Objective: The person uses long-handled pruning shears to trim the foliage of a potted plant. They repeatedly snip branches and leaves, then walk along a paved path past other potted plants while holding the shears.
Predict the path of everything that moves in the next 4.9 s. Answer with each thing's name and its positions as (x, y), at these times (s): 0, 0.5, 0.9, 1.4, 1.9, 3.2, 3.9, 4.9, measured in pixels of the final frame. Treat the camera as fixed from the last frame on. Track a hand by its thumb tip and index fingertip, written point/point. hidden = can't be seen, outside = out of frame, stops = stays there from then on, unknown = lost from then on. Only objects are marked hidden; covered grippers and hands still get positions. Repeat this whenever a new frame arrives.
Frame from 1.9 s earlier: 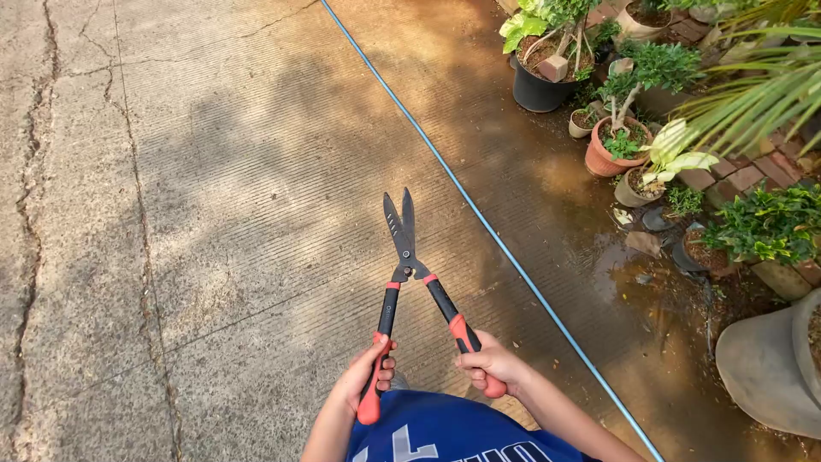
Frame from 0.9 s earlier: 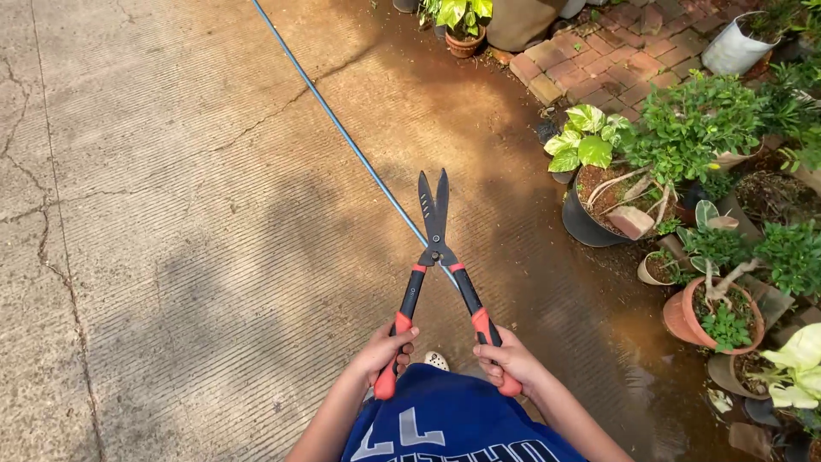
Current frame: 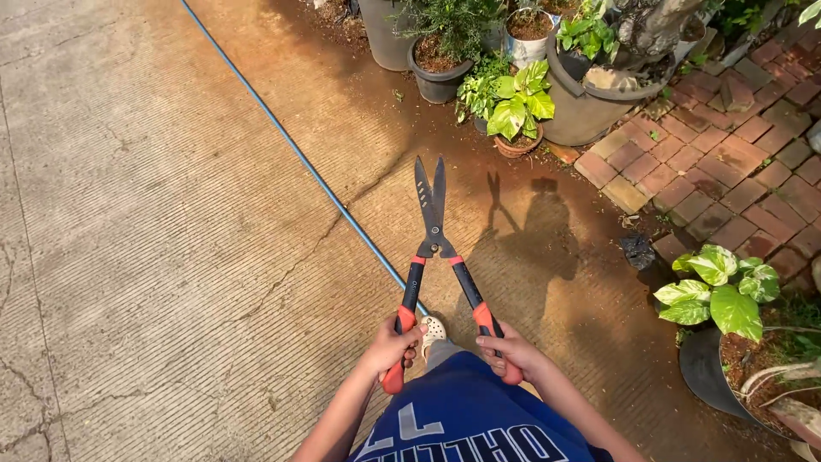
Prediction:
red and black hedge shears: (435, 241) (339, 56) outside outside outside outside outside outside
left hand: (426, 327)/(413, 327) (328, 118)/(331, 122) outside outside outside outside outside outside
right hand: (479, 341)/(485, 337) (381, 76)/(389, 66) outside outside outside outside outside outside

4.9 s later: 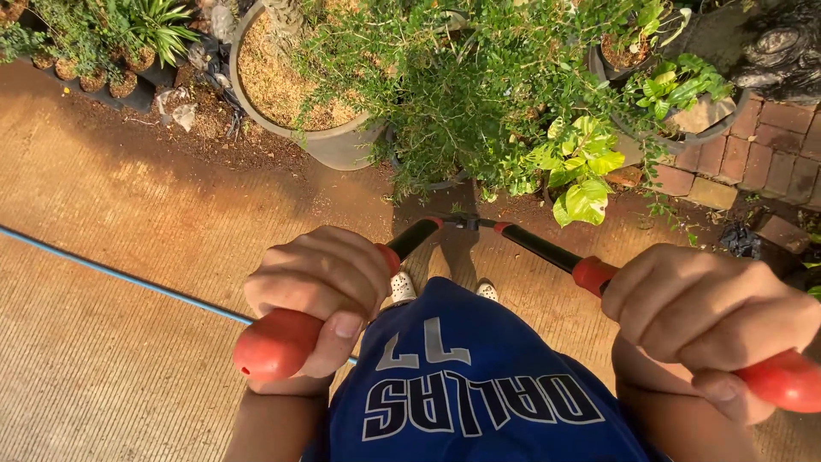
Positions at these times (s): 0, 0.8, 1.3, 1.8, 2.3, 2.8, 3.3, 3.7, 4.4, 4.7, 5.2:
red and black hedge shears: (467, 222) (512, 74) (580, 53) (660, 92) (649, 86) (598, 94) (739, 101) outside outside outside outside
left hand: (368, 315)/(346, 323) (385, 131)/(377, 156) (536, 115)/(519, 135) (515, 190)/(485, 213) (494, 141)/(476, 163) (567, 245)/(550, 246) (656, 220)/(641, 220) outside outside outside outside
right hand: (701, 374)/(702, 364) (797, 179)/(773, 184) (672, 142)/(681, 149) outside (814, 248)/(778, 249) (651, 293)/(671, 293) outside outside outside outside outside

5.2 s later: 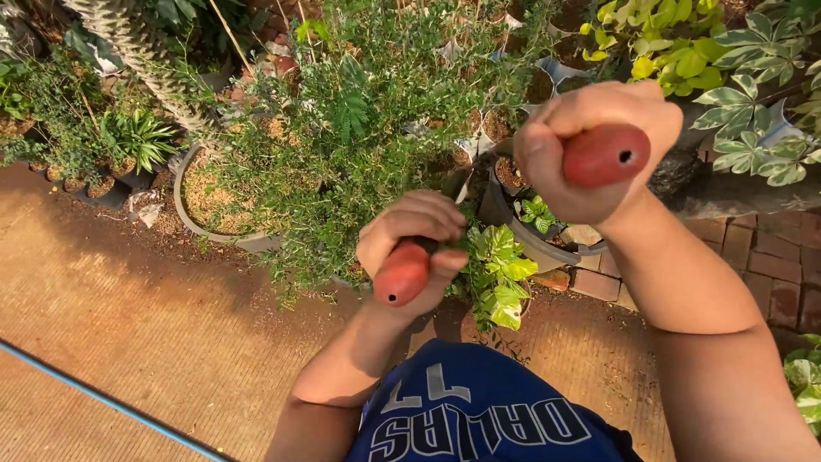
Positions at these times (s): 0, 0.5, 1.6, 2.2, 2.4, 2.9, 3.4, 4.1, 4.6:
red and black hedge shears: (477, 205) (485, 232) (489, 370) (316, 396) (314, 410) (348, 381) (328, 351) (322, 349) (335, 396)
left hand: (463, 247)/(439, 214) (445, 293)/(447, 304) outside outside outside outside (388, 437)/(378, 437) (368, 449)/(357, 447) outside
right hand: (536, 125)/(556, 152) outside/(486, 408) outside outside outside outside (356, 461)/(367, 458) outside outside

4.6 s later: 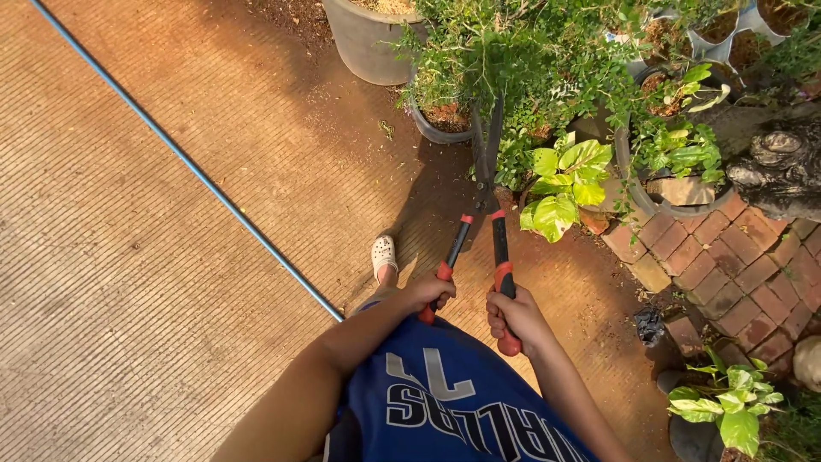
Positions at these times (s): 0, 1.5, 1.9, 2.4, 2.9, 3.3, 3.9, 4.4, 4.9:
red and black hedge shears: (484, 195) (313, 72) (370, 55) (407, 23) (414, 29) (413, 34) (410, 34) (419, 26) (435, 12)
left hand: (456, 293)/(451, 291) (223, 151)/(225, 150) (287, 114)/(289, 119) (335, 83)/(335, 85) (352, 107)/(359, 117) (347, 118)/(344, 117) (348, 127)/(348, 125) (357, 118)/(358, 116) (379, 109)/(373, 108)
right hand: (489, 296)/(493, 299) (313, 192)/(307, 191) (377, 160)/(373, 160) (424, 110)/(418, 112) (392, 116)/(393, 123) (399, 122)/(400, 130) (390, 117)/(392, 123) (401, 107)/(401, 112) (411, 88)/(412, 95)

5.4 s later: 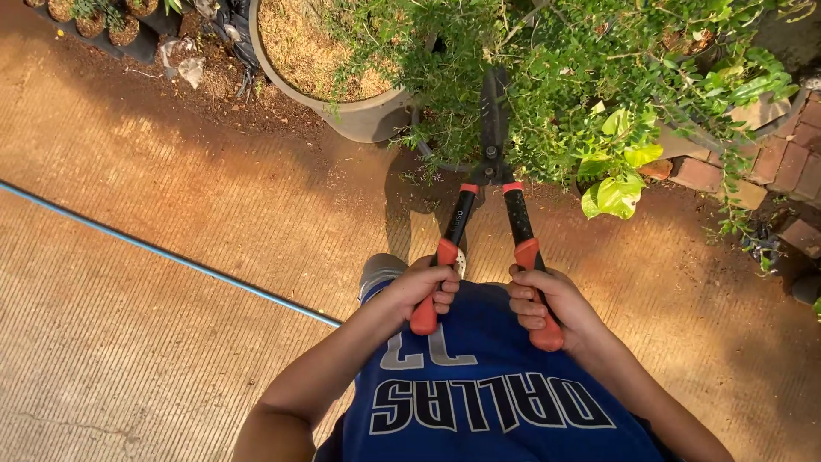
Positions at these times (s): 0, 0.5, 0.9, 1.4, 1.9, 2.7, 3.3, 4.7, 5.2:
red and black hedge shears: (491, 164) (437, 143) (392, 155) (351, 130) (381, 116) (404, 90) (411, 101) (419, 73) (421, 77)
left hand: (455, 277)/(453, 273) (380, 252)/(379, 248) (335, 263)/(335, 259) (287, 221)/(290, 216) (308, 200)/(303, 193) (327, 173)/(324, 164) (339, 191)/(336, 187) (340, 162)/(336, 155) (346, 173)/(344, 164)
right hand: (516, 276)/(517, 274) (426, 268)/(427, 266) (355, 279)/(357, 276) (343, 246)/(345, 256) (355, 228)/(359, 234) (372, 205)/(377, 213) (373, 216)/(375, 219) (384, 196)/(386, 194) (384, 195)/(390, 198)

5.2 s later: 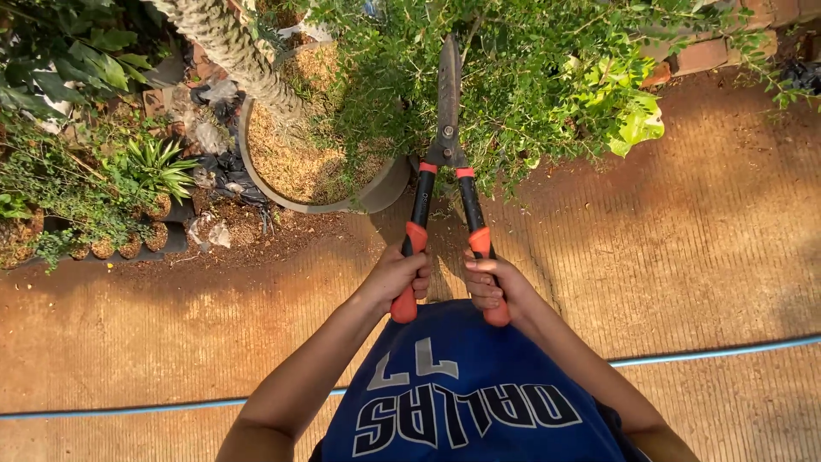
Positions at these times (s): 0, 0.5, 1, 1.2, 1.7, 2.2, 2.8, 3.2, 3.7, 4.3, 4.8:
red and black hedge shears: (448, 146) (441, 204) (428, 236) (418, 244) (408, 233) (407, 220) (411, 211) (442, 213) (559, 225) (548, 196) (551, 170)
left hand: (429, 259)/(423, 252) (426, 311)/(422, 300) (418, 343)/(422, 336) (419, 346)/(417, 341) (438, 319)/(433, 328) (448, 304)/(445, 316) (453, 299)/(448, 304) (461, 324)/(454, 327) (520, 346)/(503, 344) (488, 299)/(477, 294) (487, 266)/(478, 263)
right hand: (472, 258)/(477, 258) (485, 312)/(488, 308) (466, 352)/(471, 346) (457, 354)/(462, 351) (460, 329)/(468, 328) (466, 313)/(475, 312) (468, 308)/(474, 306) (485, 344)/(496, 342) (553, 373)/(557, 363) (547, 324)/(550, 319) (525, 292)/(530, 291)

